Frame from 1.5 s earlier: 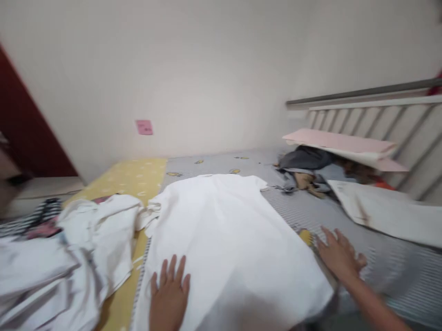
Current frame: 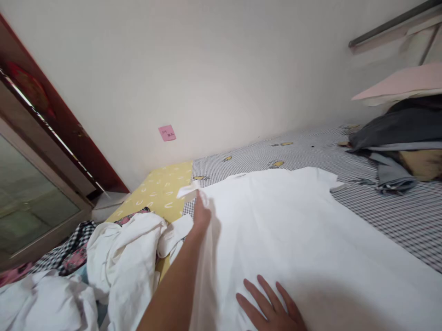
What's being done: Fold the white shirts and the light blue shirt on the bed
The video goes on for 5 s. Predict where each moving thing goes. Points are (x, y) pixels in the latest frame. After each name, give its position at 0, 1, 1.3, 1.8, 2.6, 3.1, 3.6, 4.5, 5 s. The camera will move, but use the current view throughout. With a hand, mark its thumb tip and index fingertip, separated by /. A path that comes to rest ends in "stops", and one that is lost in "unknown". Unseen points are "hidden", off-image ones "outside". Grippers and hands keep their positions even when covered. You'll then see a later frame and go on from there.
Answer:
white short-sleeved shirt: (290, 244) outside outside (352, 312) (353, 320) (347, 307) (365, 327) (311, 243) (296, 231)
left hand: (217, 212)/(206, 194) outside outside outside outside outside outside unknown
right hand: (252, 324)/(238, 298) outside/(238, 304) outside outside/(277, 308) outside/(289, 319) outside/(284, 330) outside (241, 219)/(241, 220) (238, 194)/(245, 187)

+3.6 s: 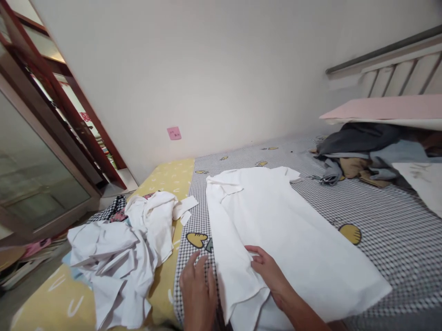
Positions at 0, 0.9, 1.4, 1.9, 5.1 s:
white short-sleeved shirt: (280, 234) (270, 209) (265, 205) (275, 211) (252, 240)
right hand: (250, 263)/(245, 247) (230, 197)/(230, 199) (229, 182)/(235, 178) (248, 203)/(250, 197) (300, 255)/(299, 257)

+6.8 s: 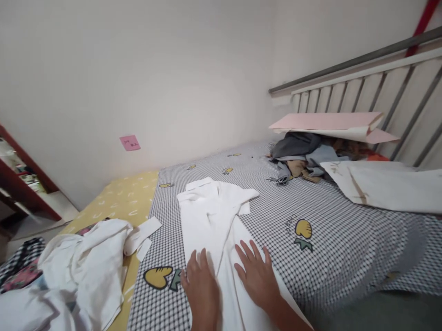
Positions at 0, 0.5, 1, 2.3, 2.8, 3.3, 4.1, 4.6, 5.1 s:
white short-sleeved shirt: (222, 244) (222, 244) hidden (215, 237) (215, 237) (228, 267) (230, 275) stops
left hand: (203, 272)/(207, 251) (218, 277)/(224, 258) (224, 277)/(223, 256) (212, 265)/(217, 248) (211, 273)/(211, 256) (213, 290)/(210, 269) outside/(220, 315) outside outside
right hand: (238, 263)/(234, 246) (236, 238)/(233, 226) unknown

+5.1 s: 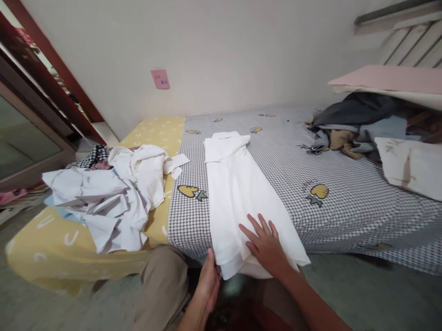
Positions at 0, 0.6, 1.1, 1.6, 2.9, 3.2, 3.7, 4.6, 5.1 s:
white short-sleeved shirt: (243, 198) (240, 203) (248, 206) (241, 189) stops
left hand: (210, 247)/(221, 243) (233, 245)/(231, 234) unknown
right hand: (249, 240)/(239, 226) (281, 232)/(280, 229) (295, 240)/(287, 233) (274, 198)/(266, 189) (257, 201)/(257, 190) (267, 216)/(267, 203) (235, 198)/(233, 188) (234, 203)/(231, 193) (256, 280)/(237, 263)

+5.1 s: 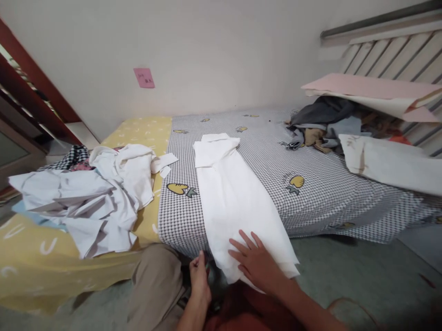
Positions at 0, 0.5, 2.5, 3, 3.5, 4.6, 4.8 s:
white short-sleeved shirt: (235, 202) (232, 203) (237, 204) (225, 180) (225, 179) (224, 174) (224, 174)
left hand: (201, 248)/(204, 255) (219, 249)/(221, 243) unknown
right hand: (245, 265)/(227, 252) (281, 288)/(269, 289) (281, 218)/(269, 220) (265, 176)/(251, 178) (261, 177)/(260, 176) (229, 176)/(231, 166) (228, 179)/(225, 168)

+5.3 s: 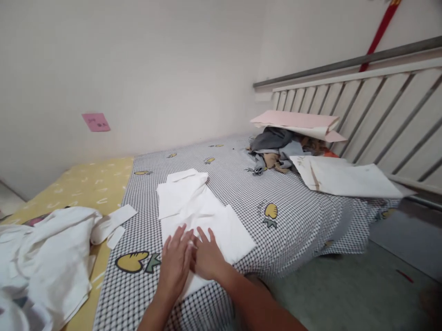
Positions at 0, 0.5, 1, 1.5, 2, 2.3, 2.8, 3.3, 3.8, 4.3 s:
white short-sleeved shirt: (197, 222) (197, 222) (197, 222) (197, 222) (197, 222) (197, 222) (197, 222) (197, 229) (197, 240) (200, 246)
left hand: (183, 252)/(188, 238) (194, 253)/(190, 238) (222, 238)/(221, 223) (222, 237)/(218, 224) (222, 239)/(217, 224) (212, 272)/(212, 251) (184, 312)/(179, 277) (170, 304)/(181, 268) (157, 317)/(180, 290) (211, 272)/(215, 248)
right hand: (185, 262)/(181, 246) (224, 236)/(220, 224) (221, 236)/(215, 228) (264, 248)/(259, 231) (239, 269)/(230, 256) (239, 262)/(233, 241) (232, 272)/(222, 256) (241, 257)/(223, 247) (242, 272)/(222, 268) (240, 227)/(238, 213)

